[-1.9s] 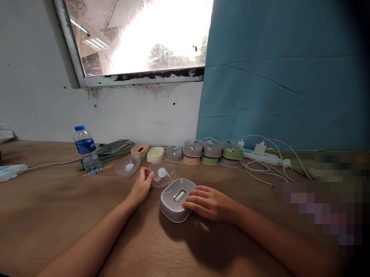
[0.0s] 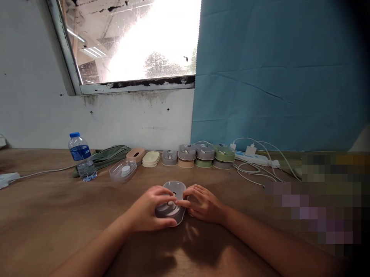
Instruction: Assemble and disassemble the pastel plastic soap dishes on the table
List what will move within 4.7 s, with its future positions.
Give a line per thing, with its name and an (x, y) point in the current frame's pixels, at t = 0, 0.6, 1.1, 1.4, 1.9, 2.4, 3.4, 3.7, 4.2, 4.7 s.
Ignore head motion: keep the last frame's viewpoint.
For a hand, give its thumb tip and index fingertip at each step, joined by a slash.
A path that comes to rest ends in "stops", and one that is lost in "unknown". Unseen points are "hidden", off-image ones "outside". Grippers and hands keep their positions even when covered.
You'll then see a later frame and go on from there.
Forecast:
grey slotted soap dish shell: (173, 202) (164, 181) (136, 147) (138, 150) stops
cream soap dish tray: hidden (174, 200) (176, 198) (177, 197) (177, 198) (177, 198) (182, 196) (176, 185) (157, 153) (151, 155)
left hand: (173, 221)/(177, 199) (161, 182)/(163, 180) (139, 150)/(139, 149) (138, 154)/(138, 151) (138, 155)/(138, 151) (138, 156)/(139, 153) (187, 220)/(187, 211) (172, 204)/(178, 204) (154, 158)/(155, 159) (162, 158)/(162, 154)
right hand: (187, 205)/(178, 205) (187, 200)/(182, 200) (187, 200)/(183, 202) (186, 201)/(183, 201) (187, 201)/(183, 201) (187, 201)/(183, 201) (188, 199)/(183, 199) (188, 199)/(179, 191) (189, 203)/(186, 202) (188, 204)/(186, 202)

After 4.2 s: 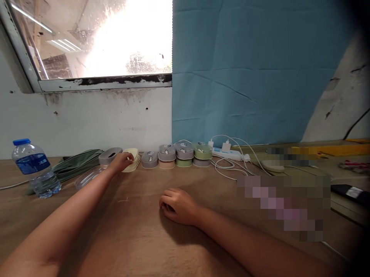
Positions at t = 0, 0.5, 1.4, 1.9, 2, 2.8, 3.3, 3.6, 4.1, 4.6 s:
cream soap dish tray: (131, 156) (124, 159) stops
clear plastic soap dish lid: (150, 156) (150, 156) (149, 197) (133, 190) (132, 190) (96, 173) (97, 175) (97, 175) (92, 177) (92, 177)
grey slotted soap dish shell: (150, 162) (150, 162) (153, 215) (150, 210) (150, 210) (149, 210) (149, 210) (148, 210) (144, 200) (136, 187)
left hand: (131, 161)/(133, 162) (140, 160)/(141, 156) (146, 215)/(148, 203) (119, 189)/(124, 190) (127, 198)/(129, 195) (91, 178)/(94, 177) (96, 181)/(99, 180) (102, 181)/(100, 173) (144, 223)/(151, 207) (131, 191)/(136, 189)
right hand: (166, 207)/(163, 207) (165, 209)/(162, 208) (164, 219)/(155, 216) (164, 219)/(154, 219) (164, 219)/(154, 220) (164, 218)/(154, 220) (165, 219)/(155, 219) (165, 219)/(155, 220) (163, 215)/(154, 215) (162, 215)/(155, 217)

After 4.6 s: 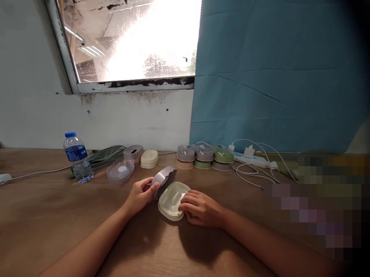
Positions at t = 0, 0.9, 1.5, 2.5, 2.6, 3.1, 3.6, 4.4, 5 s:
grey slotted soap dish shell: (163, 182) (143, 177) stops
cream soap dish tray: (174, 201) (174, 201) (174, 200) (158, 149) (153, 149) (150, 154) stops
clear plastic soap dish lid: (186, 150) (186, 150) (186, 150) (186, 150) (186, 150) (186, 150) (184, 150) (175, 187) (165, 179)
grey slotted soap dish shell: (186, 156) (186, 156) (186, 156) (186, 156) (186, 156) (186, 156) (185, 155) (176, 202) (181, 199)
left hand: (160, 185)/(162, 183) (147, 186)/(148, 179) (144, 186)/(147, 179) (159, 158)/(160, 159) (156, 154)/(157, 156) (175, 155)/(171, 145) (191, 157)/(181, 147) (176, 195)/(166, 185) (163, 190)/(170, 181)
right hand: (186, 210)/(180, 211) (187, 213)/(178, 212) (187, 212)/(180, 212) (189, 208)/(185, 210) (189, 209)/(185, 209) (189, 209)/(184, 210) (188, 208)/(184, 207) (189, 207)/(180, 199) (193, 212)/(186, 211)

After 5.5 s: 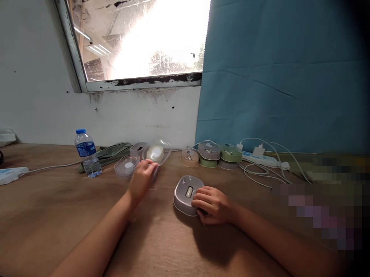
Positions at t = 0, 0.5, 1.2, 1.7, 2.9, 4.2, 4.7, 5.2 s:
clear plastic soap dish lid: (157, 152) (130, 162) stops
grey slotted soap dish shell: (188, 195) (188, 195) (185, 192) (183, 185) (149, 168) stops
cream soap dish tray: hidden hidden hidden (188, 201) (183, 195) stops
left hand: (156, 169)/(160, 166) (129, 167)/(131, 169) (193, 212)/(198, 206) (181, 189)/(186, 185) (149, 177)/(152, 173) (148, 175)/(152, 172) (150, 178)/(152, 171) (150, 178)/(153, 170)

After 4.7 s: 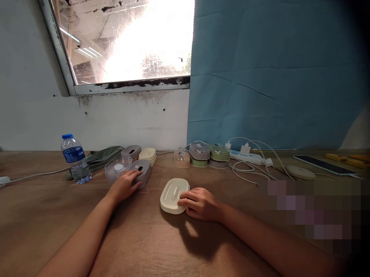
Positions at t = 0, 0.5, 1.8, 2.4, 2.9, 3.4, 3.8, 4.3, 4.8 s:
cream soap dish tray: (175, 195) (174, 196) (151, 147) (149, 153) stops
clear plastic soap dish lid: (182, 155) (182, 155) (182, 155) (182, 155) (183, 153) (178, 163) (187, 194) (177, 191) (175, 175)
peach slotted soap dish shell: (182, 161) (182, 161) (182, 161) (182, 161) (182, 158) (178, 170) (187, 203) (177, 200) (179, 203)
left hand: (141, 181)/(143, 174) (141, 181)/(144, 173) (153, 153)/(155, 151) (151, 156)/(151, 151) (145, 182)/(152, 173) (156, 186)/(166, 177) (168, 208)/(179, 187) (169, 198)/(169, 185) (160, 174)/(166, 163)
right hand: (186, 205)/(179, 205) (187, 205)/(179, 205) (189, 199)/(186, 201) (191, 197)/(187, 198) (178, 171)/(177, 157) (184, 180)/(176, 165) (205, 213)/(196, 199) (185, 209)/(187, 173) (194, 215)/(193, 171)

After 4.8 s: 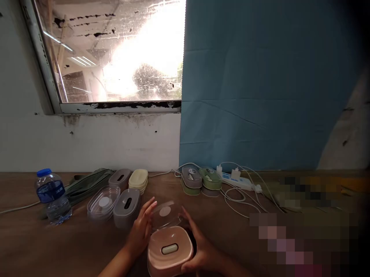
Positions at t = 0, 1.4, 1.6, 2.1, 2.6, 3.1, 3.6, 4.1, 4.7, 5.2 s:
clear plastic soap dish lid: (165, 215) (151, 204) (153, 207) stops
peach slotted soap dish shell: (170, 251) (177, 243) (181, 243) (180, 237) (176, 229) (130, 196) (126, 199) stops
cream soap dish tray: hidden hidden hidden hidden (190, 243) (186, 252) (185, 248) (187, 246) (167, 181) (159, 183)
left hand: (149, 218)/(156, 204) (149, 224)/(159, 211) (168, 252)/(182, 239) (181, 251)/(185, 240) (175, 224)/(165, 221) (137, 209)/(137, 202) (134, 209)/(133, 209) (180, 264)/(184, 250) (169, 188)/(173, 188) (159, 191)/(162, 189)
right hand: (186, 276)/(184, 209) (193, 264)/(190, 250) (193, 265)/(192, 250) (191, 232)/(188, 206) (195, 215)/(189, 207) (196, 228)/(190, 216) (193, 228)/(190, 219) (193, 227)/(191, 218) (202, 216)/(201, 214) (199, 219)/(198, 218)

